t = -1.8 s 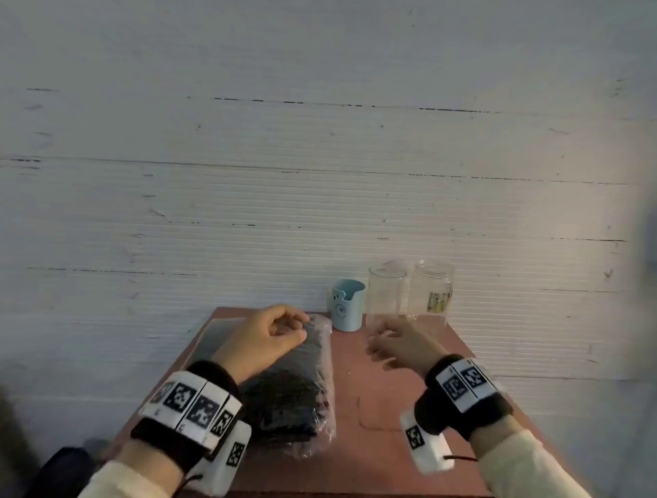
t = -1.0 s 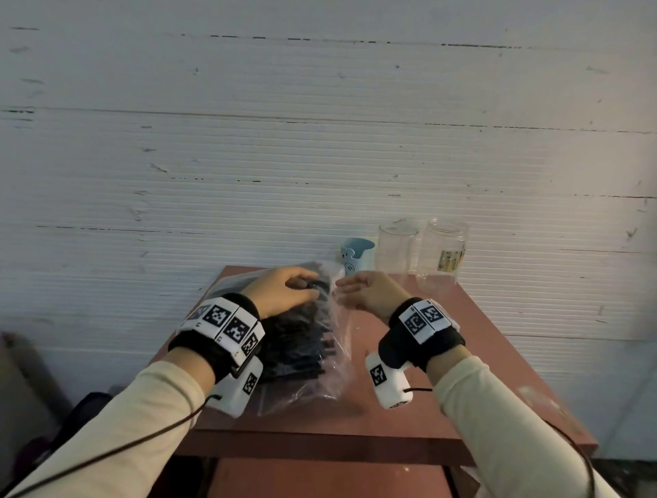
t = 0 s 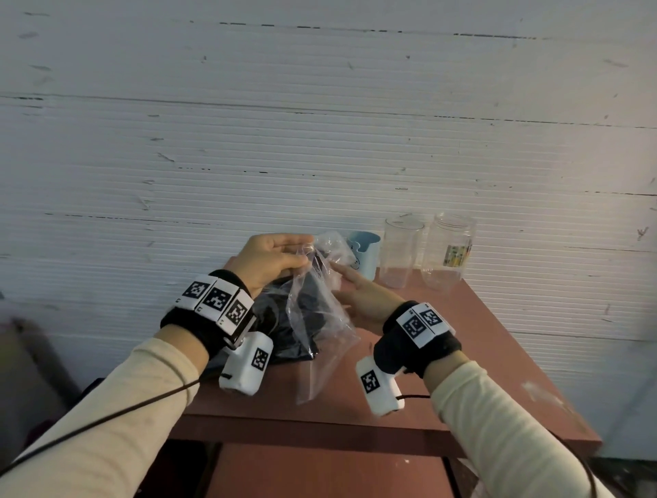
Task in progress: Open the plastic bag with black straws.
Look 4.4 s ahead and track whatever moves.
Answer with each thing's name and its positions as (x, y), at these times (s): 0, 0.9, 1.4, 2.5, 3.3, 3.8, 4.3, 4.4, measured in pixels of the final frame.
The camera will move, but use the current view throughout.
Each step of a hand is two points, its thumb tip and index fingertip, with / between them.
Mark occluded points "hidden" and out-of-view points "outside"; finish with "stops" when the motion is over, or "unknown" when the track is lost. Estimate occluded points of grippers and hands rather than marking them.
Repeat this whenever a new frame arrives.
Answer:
clear plastic bag of black straws: (287, 320) (308, 330) (311, 328) (296, 336) (300, 333) (300, 335) stops
left hand: (306, 264)/(312, 243) (364, 279)/(365, 264) (326, 280)/(337, 262) (352, 284)/(350, 273) (314, 286)/(326, 281) (347, 325)/(330, 283) (297, 331)/(310, 286) (325, 323)/(315, 285)
right hand: (325, 299)/(323, 267) (379, 297)/(362, 268) (383, 307)/(370, 285) (352, 265)/(354, 259) (395, 284)/(375, 288) (376, 324)/(385, 300) (414, 348)/(384, 299) (407, 338)/(370, 293)

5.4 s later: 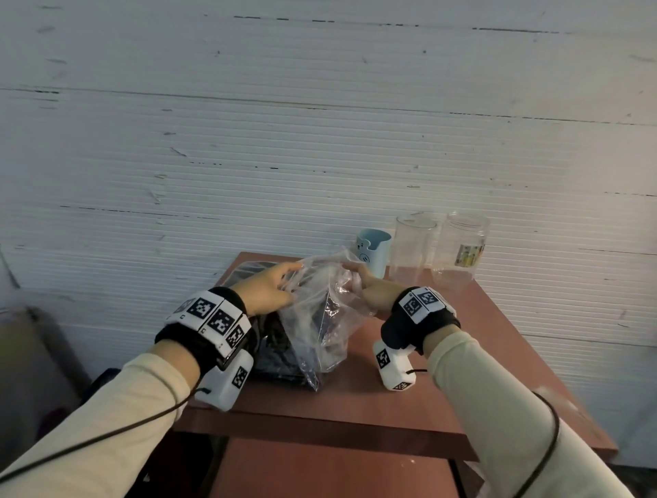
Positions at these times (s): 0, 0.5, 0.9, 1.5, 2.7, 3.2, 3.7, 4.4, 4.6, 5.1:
clear plastic bag of black straws: (296, 320) (320, 310) (355, 254) (371, 317) (365, 304) (370, 301) (369, 310) (370, 318) (372, 313) (355, 277)
left hand: (295, 302)/(302, 266) (319, 282)/(316, 248) (334, 246)/(329, 201) (338, 310)/(332, 272) (331, 255)/(331, 252) (319, 253)/(336, 251) (322, 290)/(335, 285) (343, 323)/(331, 313) (342, 316)/(329, 292) (337, 262)/(321, 242)
right hand: (346, 283)/(343, 262) (351, 289)/(349, 244) (390, 245)/(366, 182) (399, 293)/(392, 261) (419, 262)/(411, 242) (441, 257)/(435, 252) (434, 284)/(434, 287) (401, 321)/(419, 318) (407, 323)/(417, 294) (421, 271)/(420, 227)

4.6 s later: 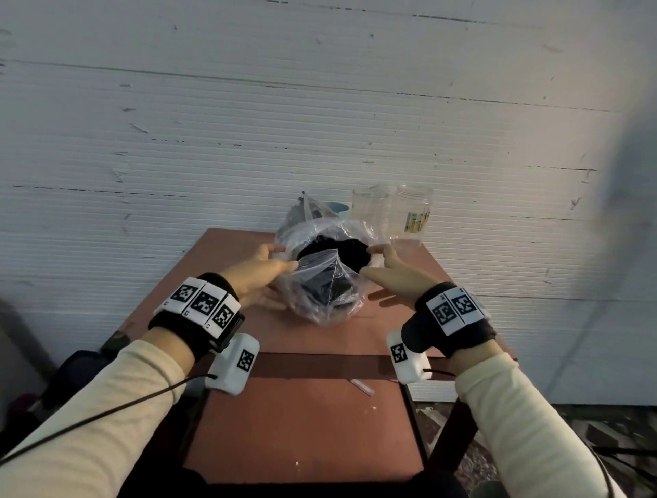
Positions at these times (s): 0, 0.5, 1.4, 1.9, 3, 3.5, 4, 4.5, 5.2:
clear plastic bag of black straws: (326, 265) (309, 232) (300, 244) (296, 244) (291, 257) (291, 260) (297, 272) (296, 272) (291, 272)
left hand: (299, 267)/(289, 250) (292, 218)/(280, 205) (283, 263)/(258, 217) (280, 270)/(257, 232) (239, 238)/(242, 237) (267, 210)/(262, 215) (255, 212)/(263, 214) (252, 216)/(261, 219) (245, 241)/(237, 237)
right hand: (355, 271)/(365, 249) (364, 225)/(362, 186) (337, 224)/(352, 234) (344, 194)/(349, 194) (343, 204)/(341, 212) (329, 203)/(334, 218) (336, 216)/(324, 213) (321, 226)/(320, 226) (338, 259)/(327, 233)

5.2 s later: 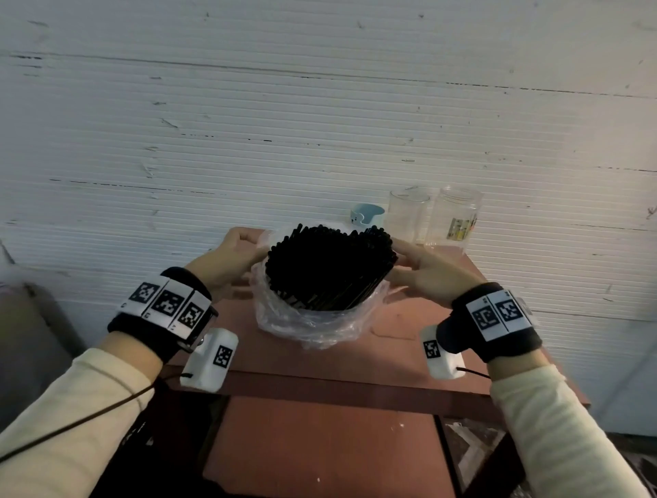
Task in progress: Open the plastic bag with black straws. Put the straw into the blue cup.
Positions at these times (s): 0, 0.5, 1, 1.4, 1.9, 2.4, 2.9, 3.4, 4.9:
clear plastic bag of black straws: (323, 285) (326, 265) (338, 271) (337, 273) (295, 227) (289, 255) (295, 258) (294, 260) (295, 271)
blue cup with bear face: (366, 218) (366, 218) (366, 218) (366, 218) (366, 218) (366, 218) (352, 212) (351, 217) (421, 264)
left hand: (274, 249)/(265, 243) (295, 257)/(291, 220) (312, 259)/(288, 222) (296, 270)/(301, 221) (267, 185)/(274, 168) (294, 231)/(295, 209) (303, 240)/(301, 216) (303, 241)/(301, 219) (303, 253)/(303, 228)
right hand: (377, 274)/(365, 243) (374, 232)/(375, 215) (360, 180)/(358, 151) (315, 221)/(297, 206) (322, 187)/(316, 161) (355, 218)/(375, 216) (341, 225)/(373, 226) (354, 220)/(377, 211) (409, 252)/(438, 234)

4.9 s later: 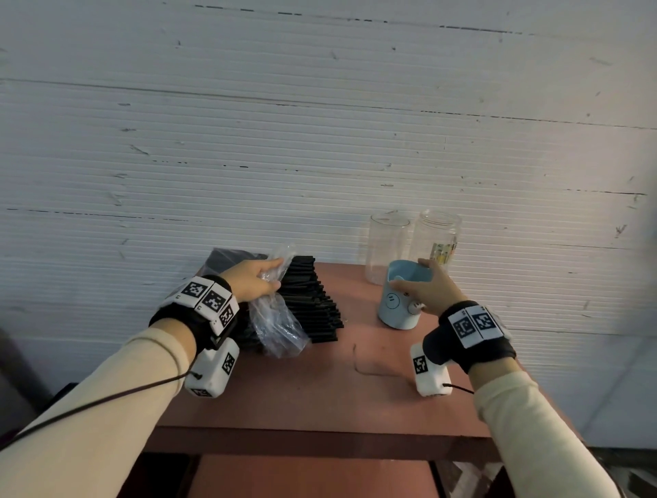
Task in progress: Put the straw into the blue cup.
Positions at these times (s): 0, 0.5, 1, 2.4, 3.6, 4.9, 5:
clear plastic bag of black straws: (272, 308) (277, 309) (271, 308) (265, 307) (247, 303) stops
bundle of black straws: hidden hidden (313, 286) (325, 285) (406, 289) (460, 230) (468, 217)
left hand: (281, 285)/(281, 258) (288, 278)/(286, 252) (285, 307)/(283, 259) (272, 297)/(278, 251) (439, 300)/(425, 285) (450, 280)/(423, 247) (449, 279)/(407, 230)
right hand: (391, 280)/(419, 260) (307, 277)/(310, 266) (327, 287)/(321, 273) (364, 279)/(355, 274) (396, 232)/(387, 227) (438, 224)/(444, 227) (454, 205)/(459, 210)

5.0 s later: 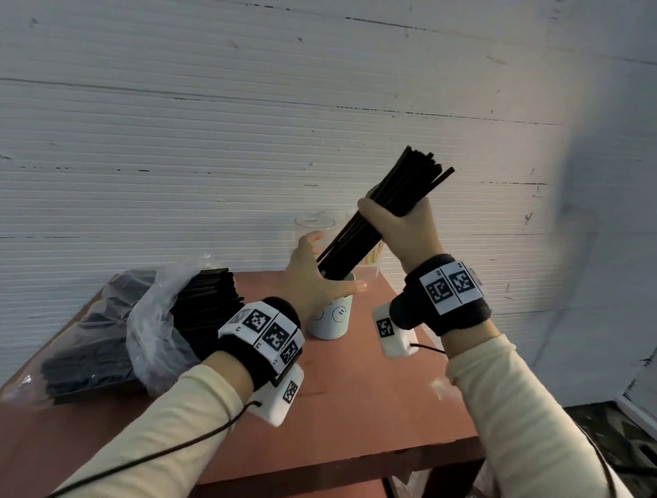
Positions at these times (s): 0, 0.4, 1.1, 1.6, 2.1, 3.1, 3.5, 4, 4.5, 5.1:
clear plastic bag of black straws: (139, 334) (139, 334) (139, 334) (139, 334) (157, 336) (159, 331) (159, 331) (159, 329) (167, 337) (167, 337)
bundle of black straws: (378, 216) (357, 242) (329, 267) (324, 264) stops
bundle of black straws: hidden hidden hidden hidden hidden (189, 287) (197, 277) (215, 279) (257, 276) (264, 207)
left hand: (367, 282)/(325, 232) (354, 312)/(328, 291) (347, 316)/(329, 280) (222, 277)/(223, 255) (164, 354)/(176, 294) (152, 323)/(157, 280) (157, 315)/(162, 275) (182, 299)/(173, 255) (243, 291)/(240, 285) (302, 209)/(299, 203)
right hand: (362, 204)/(367, 209) (345, 225)/(365, 229) (318, 250)/(341, 243) (260, 257)/(259, 245) (189, 325)/(186, 311) (209, 285)/(202, 275) (213, 280)/(205, 264) (246, 277)/(234, 268) (262, 279)/(252, 267) (281, 157)/(289, 88)

